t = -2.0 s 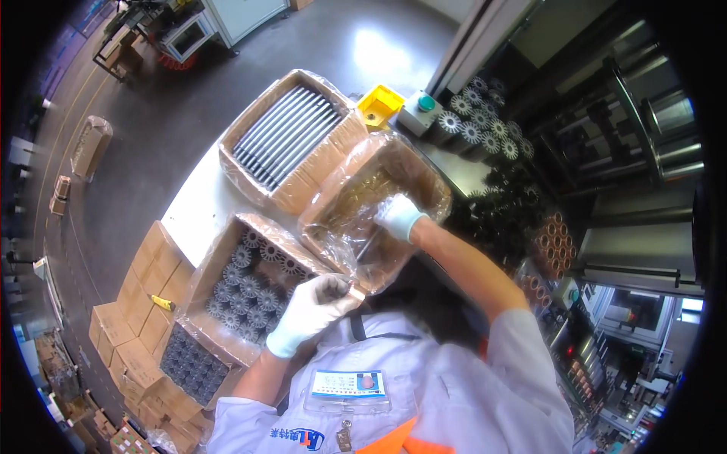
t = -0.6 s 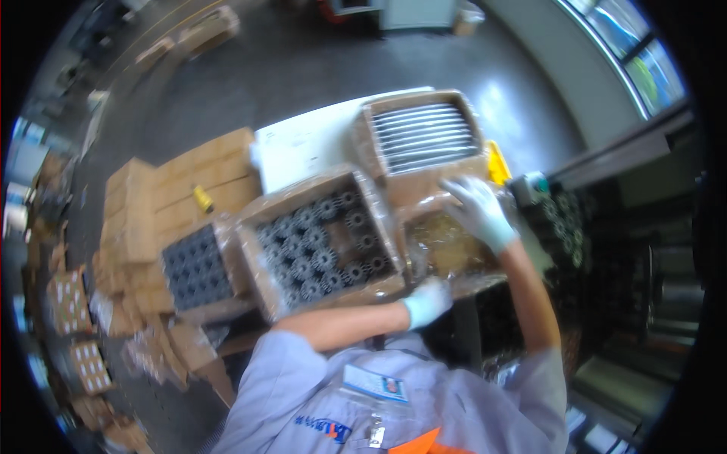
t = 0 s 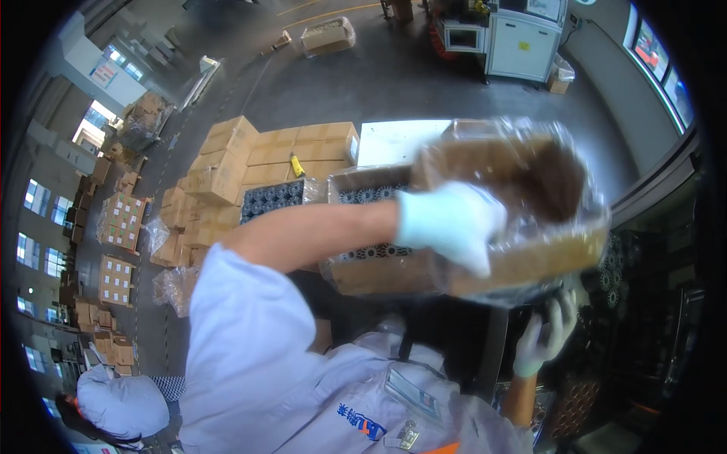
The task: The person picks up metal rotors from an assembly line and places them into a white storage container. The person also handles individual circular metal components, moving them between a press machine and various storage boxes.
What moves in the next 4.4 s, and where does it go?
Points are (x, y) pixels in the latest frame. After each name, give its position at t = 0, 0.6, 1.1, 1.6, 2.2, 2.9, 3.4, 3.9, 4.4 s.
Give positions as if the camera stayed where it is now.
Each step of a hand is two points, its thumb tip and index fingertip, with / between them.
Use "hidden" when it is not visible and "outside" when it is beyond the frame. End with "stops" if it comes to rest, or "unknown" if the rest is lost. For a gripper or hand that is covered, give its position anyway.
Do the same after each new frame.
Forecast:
empty plastic-lined cardboard box: (511, 210) (246, 145) hidden hidden hidden hidden hidden hidden hidden
copper commutator ring: hidden hidden hidden (572, 337) (595, 310) hidden hidden (626, 342) (626, 342)
rotor with black end caps: hidden hidden hidden (638, 343) (643, 337) outside outside outside hidden
left hand: (477, 265)/(478, 238) (263, 161)/(254, 163) (390, 136)/(394, 130) (573, 327)/(571, 329) (598, 306)/(592, 305) (625, 335)/(629, 332) (610, 345)/(620, 329) (620, 313)/(635, 307) (574, 240)/(589, 236)
right hand: (537, 312)/(549, 297) (456, 268)/(459, 251) (492, 309)/(501, 298) (614, 352)/(626, 356) (637, 327)/(640, 335) outside outside (579, 374)/(592, 369) (587, 361)/(596, 351)

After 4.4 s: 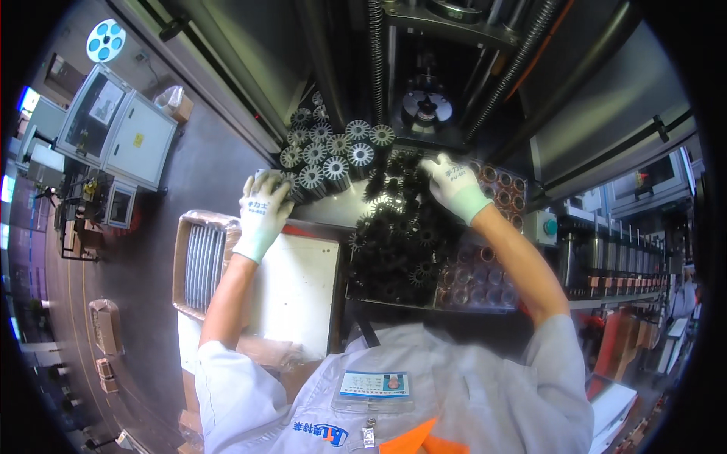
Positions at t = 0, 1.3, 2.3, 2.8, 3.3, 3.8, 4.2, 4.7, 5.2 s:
slotted steel rotor core: (276, 185) (407, 97) (437, 87) stops
black star-shaped end cap: (425, 168) (432, 84) hidden hidden hidden hidden hidden hidden hidden
black star-shaped end cap: hidden hidden (451, 165) (457, 171) (441, 80) (439, 76) (448, 79) stops
steel shaft: hidden hidden hidden (223, 237) (205, 267) (213, 247) (435, 20) outside hidden
left hand: (285, 201)/(283, 181) (403, 114)/(388, 99) (422, 112)/(412, 84) (229, 242)/(225, 228) (215, 277)/(212, 275) (222, 250)/(221, 248) (449, 58)/(441, 68) outside/(413, 0) (288, 150)/(277, 133)
right hand: (436, 181)/(425, 167) (444, 82)/(437, 70) (457, 174)/(454, 174) (460, 176)/(455, 166) (456, 87)/(452, 74) (454, 89)/(440, 68) (487, 157)/(480, 136) (534, 264)/(535, 248) (550, 242)/(548, 229)

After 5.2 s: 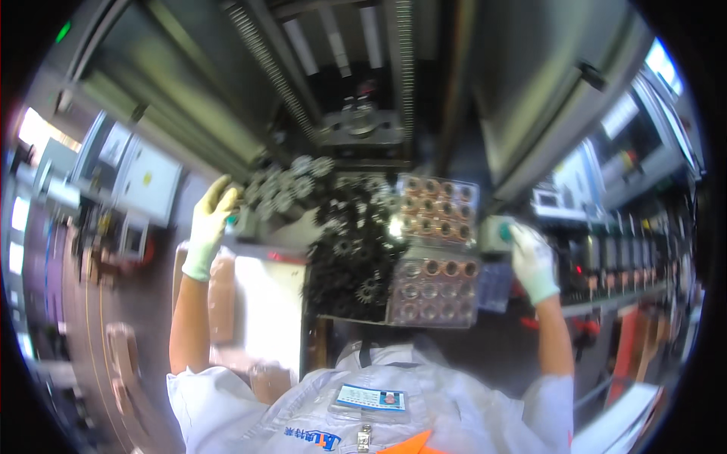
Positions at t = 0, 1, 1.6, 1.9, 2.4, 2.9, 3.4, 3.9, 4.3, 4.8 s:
cardboard box of steel shafts: (210, 297) (205, 294) (239, 303) (270, 303) stops
black star-shaped end cap: hidden hidden hidden hidden hidden hidden hidden (445, 397) (408, 366) (469, 397)
left hand: (229, 191)/(227, 177) (186, 288)/(193, 293) (214, 303)/(204, 306) (243, 309)/(233, 300) (231, 298)/(211, 278) (488, 376)/(496, 362) (510, 372)/(506, 363) (482, 369)/(478, 361) (450, 334)/(443, 324) (450, 349)/(447, 342)
right hand: (513, 246)/(508, 232) (217, 259)/(222, 246) (253, 266)/(254, 258) (292, 264)/(290, 255) (306, 320)/(299, 301) (509, 401)/(513, 391) (377, 414)/(374, 409) (436, 413)/(434, 412) (408, 359)/(400, 364) (463, 395)/(467, 392)

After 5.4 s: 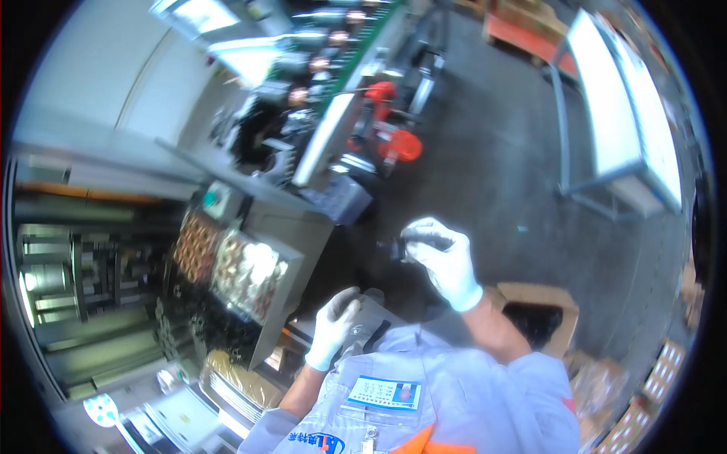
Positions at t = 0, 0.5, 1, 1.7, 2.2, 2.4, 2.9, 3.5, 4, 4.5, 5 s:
black star-shaped end cap: (400, 249) (193, 287) (245, 222) hidden hidden hidden hidden hidden hidden hidden hidden
copper commutator ring: hidden hidden (235, 267) (201, 333) (164, 286) (164, 279) (165, 264) (167, 248) (167, 248) hidden hidden
rotor with black end caps: hidden (136, 273) (136, 273) (139, 258) (150, 288) (187, 226) (266, 124) hidden hidden hidden hidden
slotted steel rotor core: hidden hidden hidden hidden hidden hidden hidden hidden (182, 356) (186, 357) (166, 358)
black star-shaped end cap: hidden hidden hidden hidden hidden hidden hidden hidden (192, 323) (177, 305) (131, 264)
left hand: (355, 304)/(355, 290) (267, 322)/(265, 310) (244, 274)/(236, 268) (201, 339)/(198, 334) (162, 288)/(159, 290) (159, 267)/(156, 265) (170, 256)/(164, 260) (157, 321)/(145, 316) (194, 354)/(183, 349) (198, 358)/(186, 357) (177, 361)/(171, 368)
right hand: (409, 248)/(403, 234) (201, 286)/(198, 274) (244, 221)/(244, 217) (149, 269)/(143, 239) (171, 293)/(163, 273) (218, 232)/(215, 202) (275, 132)/(292, 99) (201, 317)/(192, 312) (190, 321)/(187, 321) (172, 301)/(171, 299) (130, 259)/(125, 257)

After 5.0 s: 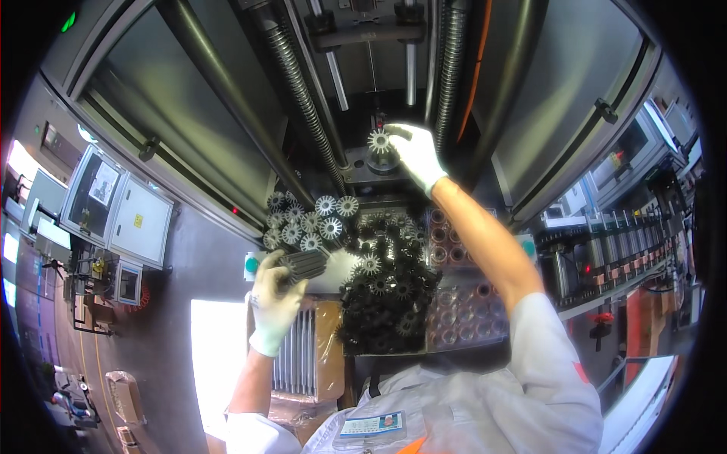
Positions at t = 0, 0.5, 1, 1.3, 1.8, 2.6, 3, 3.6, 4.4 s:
slotted steel rotor core: (301, 267) (351, 177) (384, 123) (380, 152) (386, 153) stops
black star-shaped end cap: (381, 142) (385, 156) hidden hidden hidden hidden hidden hidden hidden
black star-shaped end cap: hidden hidden hidden (391, 258) (360, 259) (389, 142) (388, 142) (383, 143) hidden
steel shaft: hidden hidden hidden hidden (288, 316) (288, 344) (304, 245) (358, 64) hidden
left hand: (306, 283)/(287, 278) (352, 195)/(335, 182) (386, 130)/(374, 117) (384, 157)/(377, 146) (295, 319)/(287, 309) (297, 362)/(296, 357) (326, 264)/(313, 246) (377, 60)/(373, 80) (524, 269)/(524, 260)
right hand: (391, 140)/(384, 128) (401, 152)/(402, 137) (441, 257)/(435, 247) (398, 265)/(388, 250) (379, 262)/(369, 262) (398, 135)/(391, 127) (408, 155)/(390, 136) (528, 314)/(527, 300) (544, 352)/(543, 341)

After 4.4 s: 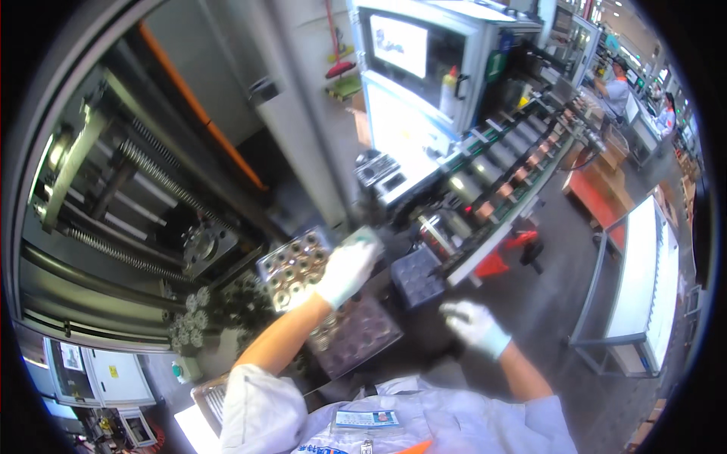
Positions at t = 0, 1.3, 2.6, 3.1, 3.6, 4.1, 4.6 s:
rotor with teal end caps: hidden hidden (555, 105) (565, 95) (584, 94) (636, 130) (667, 184)
rotor with teal end caps: hidden hidden (557, 106) (562, 98) (572, 94) (624, 128) (658, 187)
rotor with teal end caps: hidden hidden (563, 100) (565, 96) (572, 89) (619, 115) (655, 175)
rotor with teal end caps: hidden hidden (568, 94) (571, 90) (584, 89) (620, 104) (655, 159)
left hand: (374, 259)/(370, 251) (610, 179)/(596, 162) (555, 101)/(552, 108) (568, 92)/(561, 96) (588, 92)/(578, 92) (640, 130)/(629, 127) (667, 176)/(663, 183)
right hand: (452, 321)/(445, 310) (610, 200)/(606, 197) (563, 89)/(562, 94) (568, 86)/(564, 90) (589, 91)/(573, 87) (624, 101)/(620, 113) (655, 150)/(655, 168)

